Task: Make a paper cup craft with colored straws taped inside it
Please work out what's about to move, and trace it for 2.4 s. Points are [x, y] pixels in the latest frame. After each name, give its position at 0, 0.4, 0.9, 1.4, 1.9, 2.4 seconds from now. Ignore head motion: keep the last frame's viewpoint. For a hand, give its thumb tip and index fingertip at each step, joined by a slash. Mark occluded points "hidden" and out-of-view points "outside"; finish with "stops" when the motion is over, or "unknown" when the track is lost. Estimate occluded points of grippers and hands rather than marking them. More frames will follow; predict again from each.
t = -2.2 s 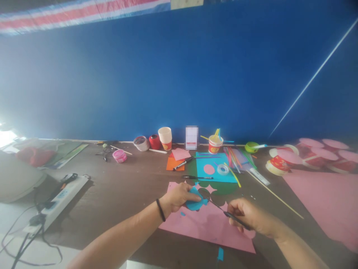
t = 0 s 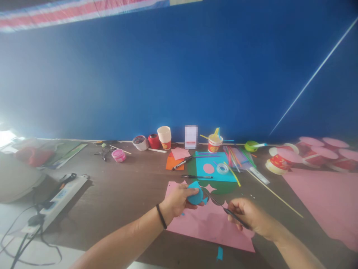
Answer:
left hand: [200, 189]/[200, 193] [201, 191]/[202, 195] [200, 192]/[202, 197] [202, 195]/[204, 199] stops

